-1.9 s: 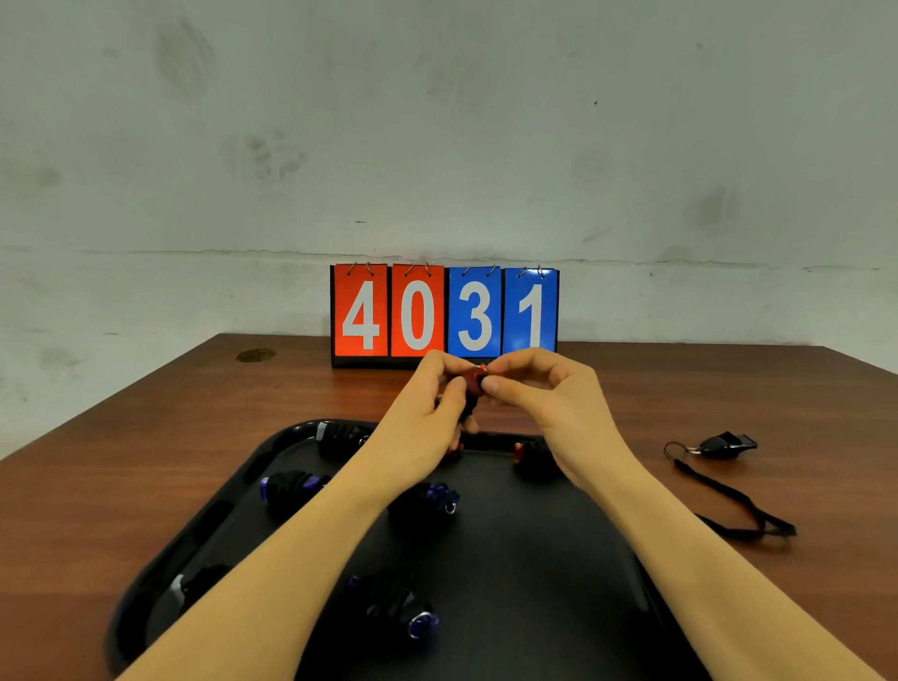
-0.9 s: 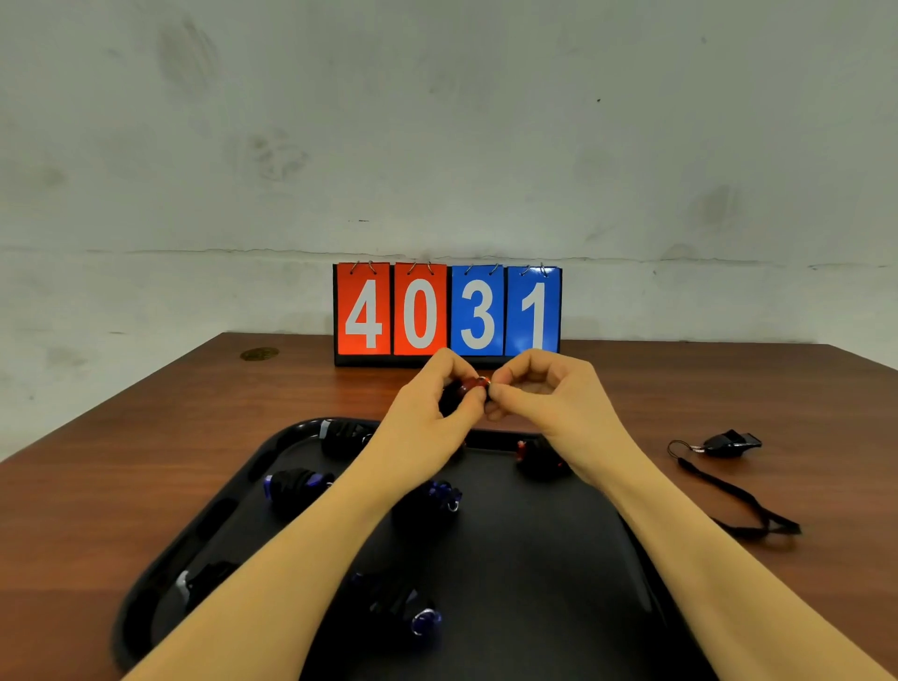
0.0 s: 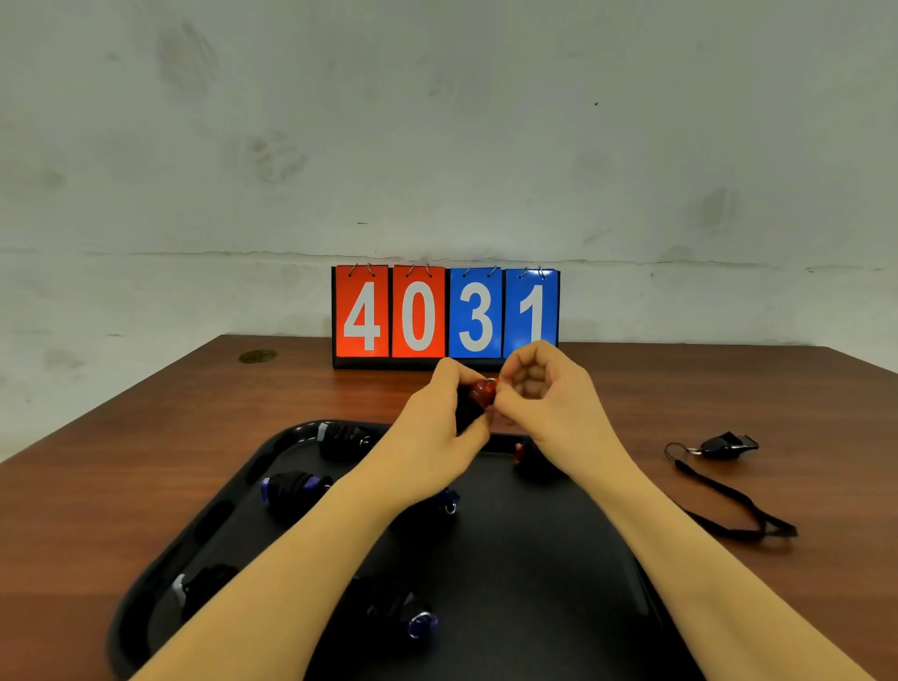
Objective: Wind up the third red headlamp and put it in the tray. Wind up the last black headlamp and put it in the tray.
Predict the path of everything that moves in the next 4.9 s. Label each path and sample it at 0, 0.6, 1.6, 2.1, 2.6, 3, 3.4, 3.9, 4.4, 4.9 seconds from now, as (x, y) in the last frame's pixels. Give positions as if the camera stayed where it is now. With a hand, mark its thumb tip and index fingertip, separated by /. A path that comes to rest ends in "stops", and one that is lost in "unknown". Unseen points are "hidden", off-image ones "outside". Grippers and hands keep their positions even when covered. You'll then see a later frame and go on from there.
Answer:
red whistle with black lanyard: (473, 399) (469, 393) (466, 396) (468, 377) (517, 417) (547, 503) (554, 511) (555, 517) stops
black whistle with black lanyard: (725, 447) (725, 447) (725, 447) (725, 447) (725, 447) (725, 447) (725, 447) (725, 447) (725, 447) (744, 450)
left hand: (499, 409)/(492, 380) (486, 398)/(480, 375) (494, 407)/(488, 379) (488, 387)/(491, 358) (531, 430)/(528, 377) (553, 520)/(554, 468) (559, 525)/(557, 470) (626, 504)/(618, 470) (697, 521)/(668, 480) (638, 417)/(639, 424)
right hand: (490, 394)/(497, 376) (489, 385)/(493, 390) (499, 389)/(495, 385) (507, 372)/(505, 377) (555, 423)/(545, 416) (590, 501)/(580, 502) (601, 509)/(576, 505) (682, 496)/(640, 485) (719, 495)/(709, 493) (702, 476)/(689, 481)

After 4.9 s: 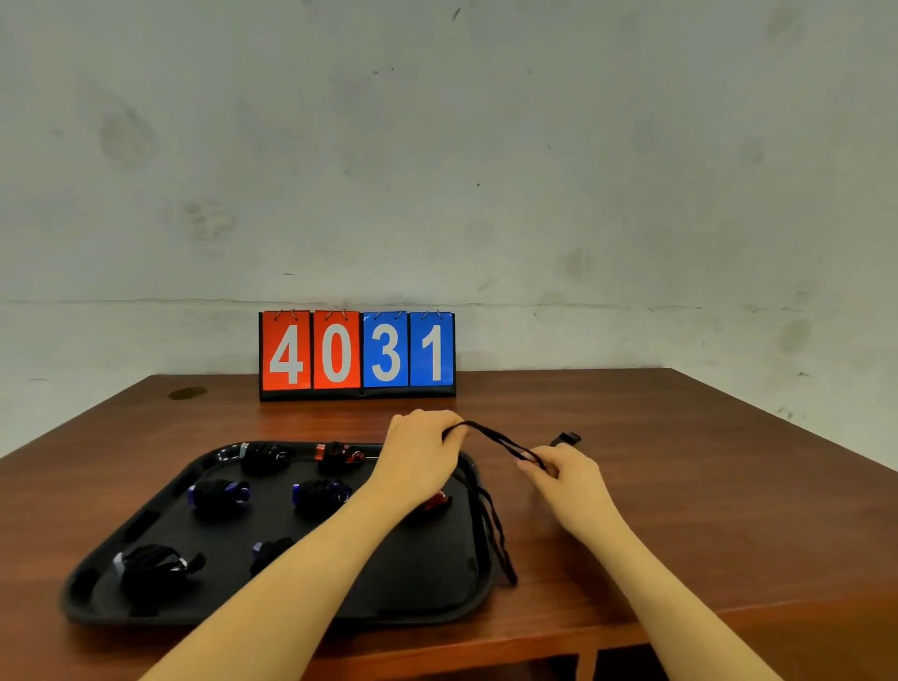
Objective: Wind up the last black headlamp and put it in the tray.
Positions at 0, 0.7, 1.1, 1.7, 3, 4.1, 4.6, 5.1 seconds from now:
black whistle with black lanyard: (564, 442) (492, 491) (486, 494) (427, 471) (370, 399) (368, 410) (379, 398) (379, 405)
left hand: (466, 417)/(472, 423) (423, 436)/(432, 420) (467, 436)/(467, 412) (433, 414)/(436, 440) (372, 383)/(376, 387) (340, 408)/(350, 388) (350, 410)/(354, 400) (351, 410)/(353, 407)
right hand: (519, 458)/(513, 463) (466, 408)/(447, 398) (469, 385)/(460, 371) (487, 364)/(460, 348) (412, 369)/(407, 376) (421, 380)/(416, 385) (393, 407)/(400, 406) (357, 436)/(349, 432)

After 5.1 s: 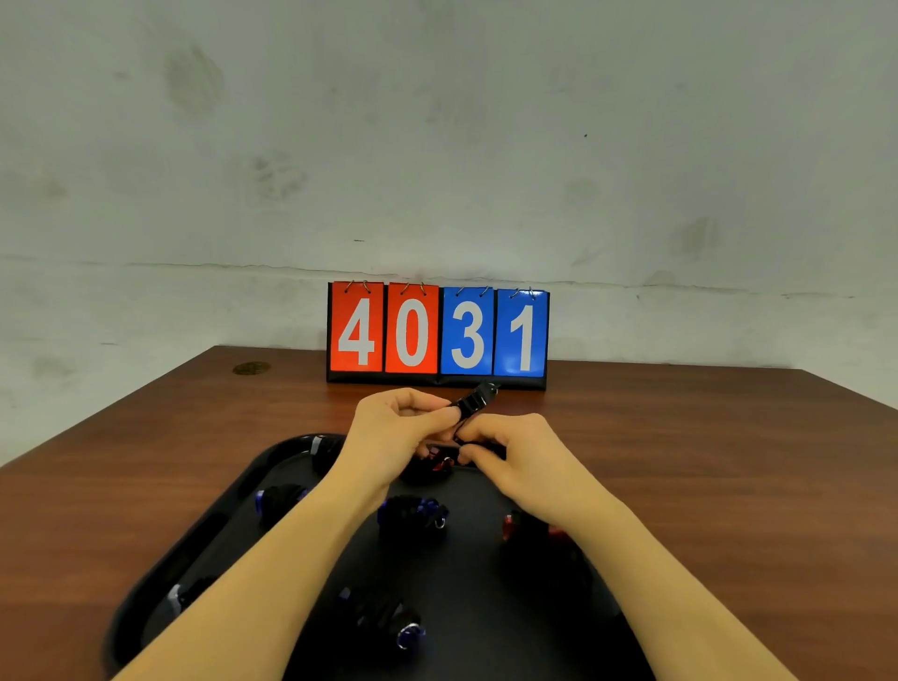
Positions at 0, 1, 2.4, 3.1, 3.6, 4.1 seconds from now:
black whistle with black lanyard: (473, 402) (493, 453) (461, 412) (497, 427) (468, 395) (452, 408)
left hand: (453, 411)/(454, 407) (474, 446)/(481, 429) (433, 403)/(443, 390) (469, 422)/(477, 409) (442, 397)/(447, 388) (427, 399)/(434, 386)
right hand: (460, 445)/(447, 439) (487, 414)/(483, 402) (484, 406)/(470, 403) (501, 396)/(492, 388) (461, 434)/(448, 430) (466, 432)/(451, 423)

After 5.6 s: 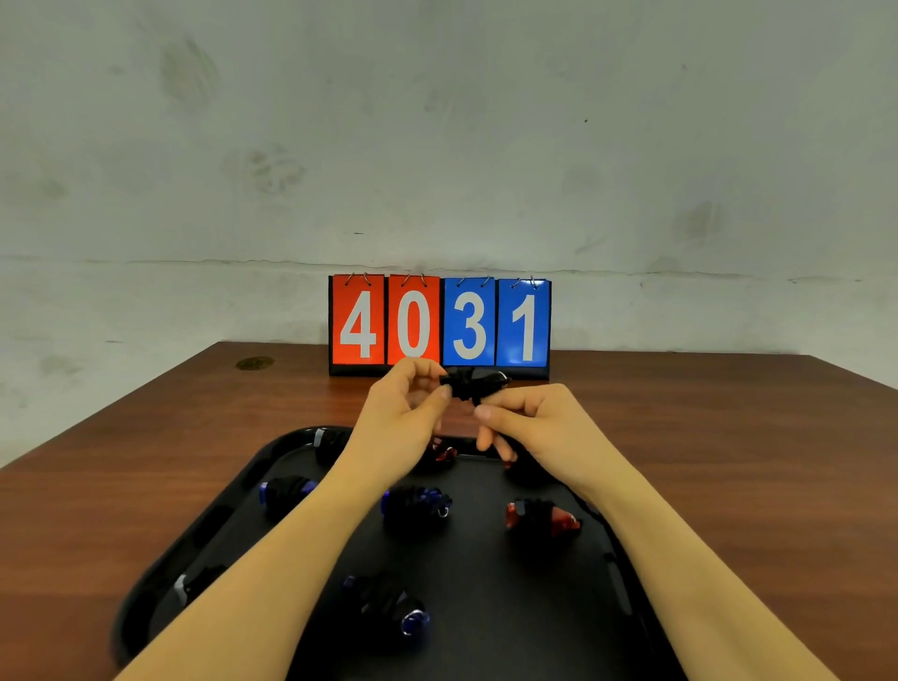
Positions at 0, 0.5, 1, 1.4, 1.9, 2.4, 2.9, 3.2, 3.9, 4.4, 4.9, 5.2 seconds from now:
black whistle with black lanyard: (476, 383) (457, 389) (478, 403) (489, 415) (490, 391) (460, 379) (460, 394) (478, 405) (488, 385) (475, 379) (473, 384) (464, 389)
left hand: (450, 385)/(453, 374) (432, 384)/(434, 373) (453, 398)/(457, 384) (464, 409)/(470, 398) (464, 398)/(468, 392) (440, 385)/(439, 383) (436, 390)/(441, 382) (452, 398)/(461, 390) (464, 388)/(473, 380) (461, 394)/(457, 389) (478, 395)/(453, 372) (477, 396)/(479, 357)
right hand: (477, 406)/(471, 430) (467, 410)/(458, 428) (494, 385)/(483, 376) (498, 387)/(490, 380) (504, 389)/(492, 386) (470, 412)/(465, 428) (488, 393)/(475, 386) (498, 388)/(487, 378) (511, 378)/(509, 374) (496, 382)/(496, 378) (495, 389)/(491, 381) (493, 392)/(484, 380)

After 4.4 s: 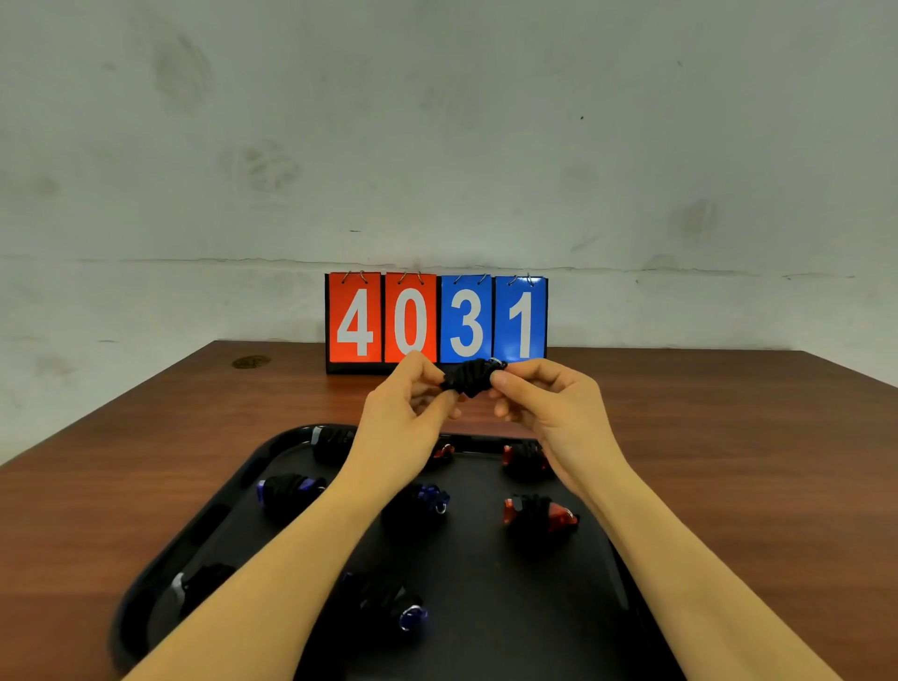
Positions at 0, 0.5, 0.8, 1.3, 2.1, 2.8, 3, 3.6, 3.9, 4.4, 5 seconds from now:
black whistle with black lanyard: (471, 376) (470, 381) (461, 386) (455, 401) (452, 403) (449, 399) (448, 399) (448, 406) (449, 416) stops
left hand: (458, 391)/(454, 386) (475, 392)/(450, 369) (474, 393)/(476, 354) (481, 410)/(469, 382) (477, 407)/(465, 384) (469, 391)/(472, 380) (462, 390)/(467, 384) (467, 397)/(468, 388) (473, 410)/(477, 402) stops
right hand: (493, 379)/(493, 375) (492, 386)/(488, 378) (490, 389)/(481, 377) (482, 396)/(492, 392) (483, 398)/(476, 391) (479, 400)/(474, 393) (477, 397)/(472, 392) (474, 411)/(472, 401) (475, 422)/(471, 418) stops

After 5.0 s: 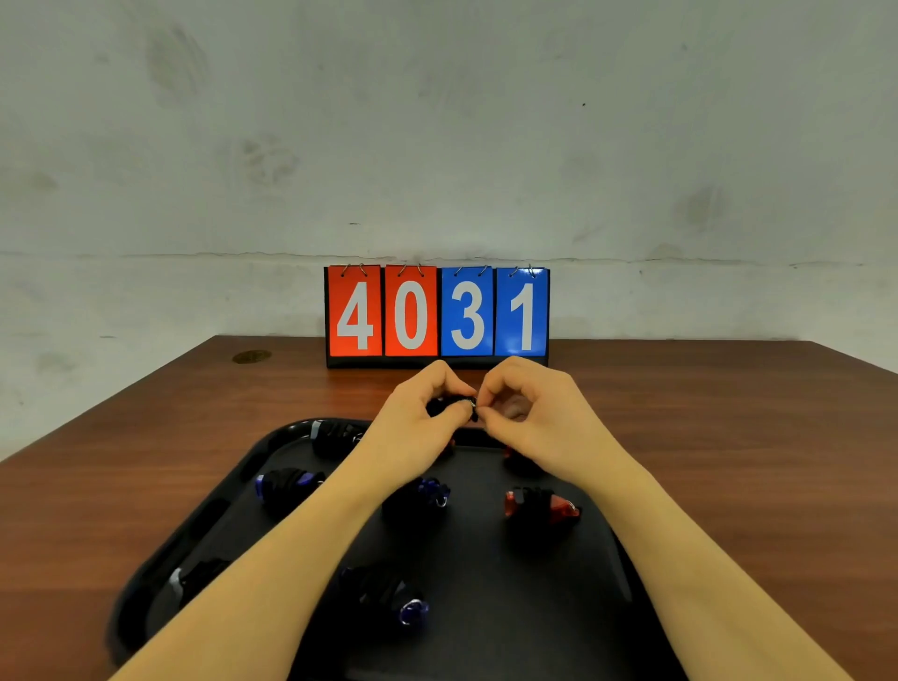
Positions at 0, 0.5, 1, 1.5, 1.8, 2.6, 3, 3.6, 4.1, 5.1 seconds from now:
black whistle with black lanyard: (450, 407) (454, 405) (450, 405) (453, 413) (464, 418) (451, 405) (454, 402) (476, 386) (522, 495) (552, 619)
left hand: (472, 399)/(478, 395) (482, 406)/(478, 393) (470, 393)/(476, 393) (473, 405)/(471, 396) (473, 410)/(481, 406) (486, 411)/(465, 381) (473, 395)/(466, 381) (493, 395)/(489, 369) (540, 518)/(553, 471) (414, 599)/(430, 530)
right hand: (480, 413)/(477, 405) (480, 402)/(481, 395) (479, 407)/(477, 396) (482, 419)/(476, 411) (478, 426)/(488, 414) (474, 398)/(472, 393) (483, 390)/(477, 391) (509, 384)/(499, 378) (570, 496)/(557, 499) (524, 637)/(516, 548)

